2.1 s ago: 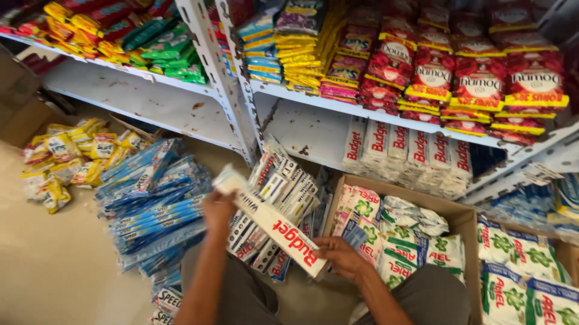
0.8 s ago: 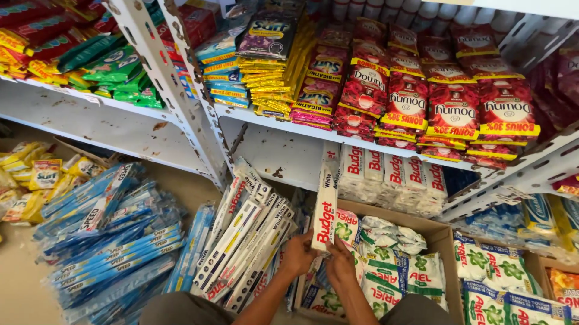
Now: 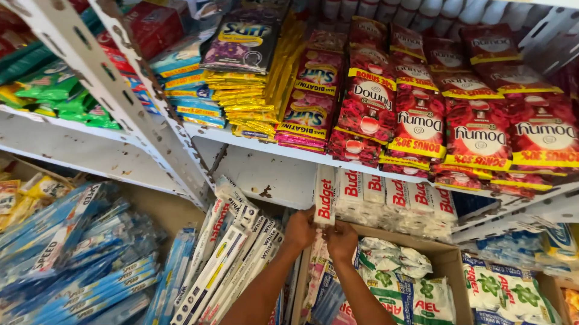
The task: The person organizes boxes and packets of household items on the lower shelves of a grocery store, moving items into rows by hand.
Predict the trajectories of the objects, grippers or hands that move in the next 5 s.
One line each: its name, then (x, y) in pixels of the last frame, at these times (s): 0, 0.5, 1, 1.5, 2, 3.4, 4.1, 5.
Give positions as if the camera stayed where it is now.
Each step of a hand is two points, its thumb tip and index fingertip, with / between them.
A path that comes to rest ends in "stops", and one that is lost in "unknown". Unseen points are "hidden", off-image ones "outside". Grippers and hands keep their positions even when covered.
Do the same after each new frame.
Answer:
white Budget detergent bar: hidden hidden hidden hidden hidden (266, 285) (289, 284) (310, 228)
left hand: (314, 223)/(319, 206) (314, 208)/(316, 191) (310, 213)/(311, 199) (262, 264)/(261, 256) outside/(217, 319) (240, 308)/(233, 312) (236, 304)/(214, 288) (303, 292)/(304, 267)
right hand: (330, 227)/(330, 222) (329, 213)/(332, 218) (328, 218)/(330, 219) (294, 264)/(291, 262) outside/(253, 322) outside/(245, 321) (336, 312)/(334, 303) (314, 301)/(318, 279)

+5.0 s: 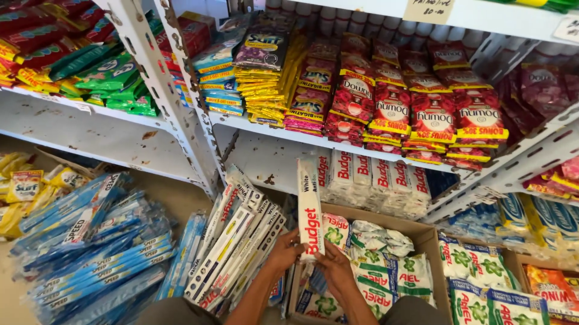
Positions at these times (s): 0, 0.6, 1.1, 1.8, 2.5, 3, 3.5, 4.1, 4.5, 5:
white Budget detergent bar: (309, 208) (318, 193) (321, 180) (324, 172) (313, 179) stops
blue and white Budget detergent bar: hidden hidden hidden hidden hidden hidden (248, 291) (248, 291) (256, 299) (258, 298)
left hand: (307, 246)/(308, 228) (309, 222)/(313, 210) (320, 206)/(315, 182) (318, 191)/(315, 172) (305, 205)/(305, 193) (269, 277)/(267, 270) (248, 313)/(237, 307) (248, 308)/(239, 310) (254, 309)/(246, 313) (259, 301)/(255, 298)
right hand: (316, 253)/(319, 239) (315, 237)/(320, 220) (322, 209)/(326, 203) (324, 195)/(330, 196) (316, 212)/(317, 209) (272, 286)/(271, 288) (258, 316)/(255, 319) (254, 312)/(250, 316) (254, 314)/(255, 322) (260, 312)/(254, 310)

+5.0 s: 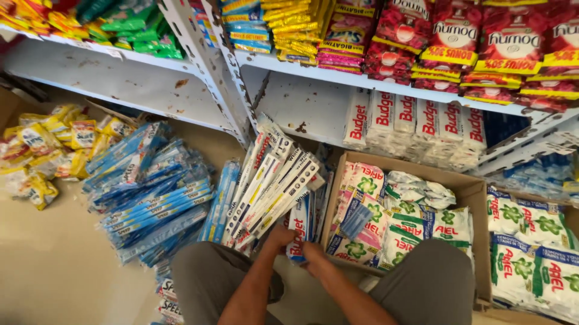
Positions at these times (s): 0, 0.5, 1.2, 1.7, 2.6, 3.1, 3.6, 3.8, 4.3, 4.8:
blue and white Budget detergent bar: (298, 229) (299, 224) (319, 207) (348, 146) (351, 116) stops
left hand: (299, 233)/(294, 230) (295, 234)/(290, 239) (314, 262)/(310, 217) (336, 191)/(333, 162) (340, 136)/(342, 119) (339, 132)/(341, 114) (328, 136)/(331, 130) (309, 163)/(310, 158) (294, 230)/(290, 227) (297, 232)/(294, 230)
right hand: (300, 242)/(294, 241) (306, 239)/(303, 242) (329, 244)/(327, 238) (352, 181)/(348, 178) (359, 147)/(360, 142) (358, 144)/(356, 140) (354, 152)/(352, 149) (336, 175)/(334, 173) (298, 234)/(298, 231) (298, 229)/(295, 235)

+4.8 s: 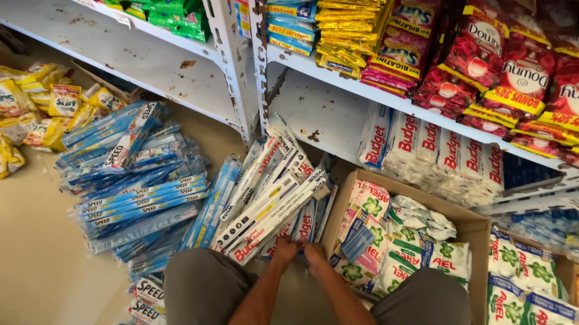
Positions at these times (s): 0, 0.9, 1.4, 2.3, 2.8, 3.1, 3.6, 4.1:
blue and white Budget detergent bar: (306, 223) (310, 231) (325, 248) (345, 263) (366, 221) (376, 188) (377, 151) (380, 142)
left hand: (301, 241)/(296, 238) (305, 240)/(307, 242) (327, 254)/(334, 248) (342, 308)/(345, 279) (350, 279)/(349, 260) (362, 231)/(364, 216) (366, 181)/(366, 169) (369, 171)/(372, 150)
right hand: (303, 239)/(299, 245) (310, 251)/(308, 253) (337, 268)/(332, 276) (355, 299)/(345, 282) (376, 253)/(367, 241) (383, 216)/(377, 204) (380, 178)/(379, 167) (377, 178)/(384, 163)

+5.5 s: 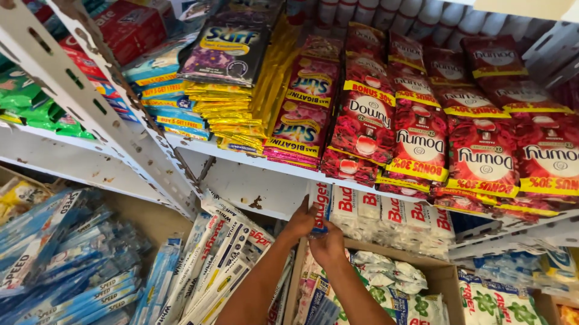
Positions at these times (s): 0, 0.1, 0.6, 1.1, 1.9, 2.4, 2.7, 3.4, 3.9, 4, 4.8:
white Budget antibacterial detergent bar: hidden hidden hidden hidden (256, 317) (250, 313) (250, 314) (248, 313) (243, 320) (245, 320) (260, 314)
left hand: (317, 203)/(307, 196) (317, 204)/(307, 196) (316, 199)/(307, 193) (312, 211)/(306, 204) (220, 320)/(215, 320) outside outside outside outside outside outside
right hand: (324, 219)/(320, 211) (324, 218)/(320, 211) (325, 216)/(320, 209) (320, 225)/(312, 223) outside/(256, 320) outside outside outside outside outside outside

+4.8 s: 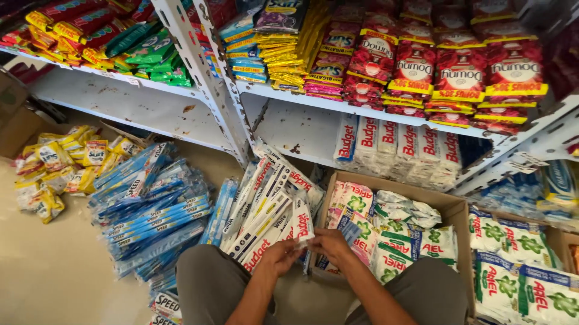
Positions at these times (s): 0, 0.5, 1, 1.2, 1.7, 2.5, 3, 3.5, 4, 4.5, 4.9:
white Budget antibacterial detergent bar: (301, 221) (307, 227) (308, 229) (307, 230) (313, 232) (350, 158) (352, 153) (356, 142) stops
left hand: (295, 241)/(298, 241) (302, 249)/(304, 247) (302, 249)/(305, 247) (300, 246)/(305, 245) (308, 253)/(312, 246) (338, 182)/(341, 167) (341, 156)/(346, 157) (343, 134)/(352, 139) (353, 144)/(345, 131) stops
right hand: (313, 240)/(307, 234) (316, 244)/(316, 236) (318, 243)/(315, 238) (318, 243)/(317, 236) (319, 233)/(315, 229) (356, 167)/(351, 159) (372, 155)/(359, 157) (376, 158)/(352, 159) (378, 153)/(356, 149) (383, 151)/(357, 147) (384, 152)/(355, 152)

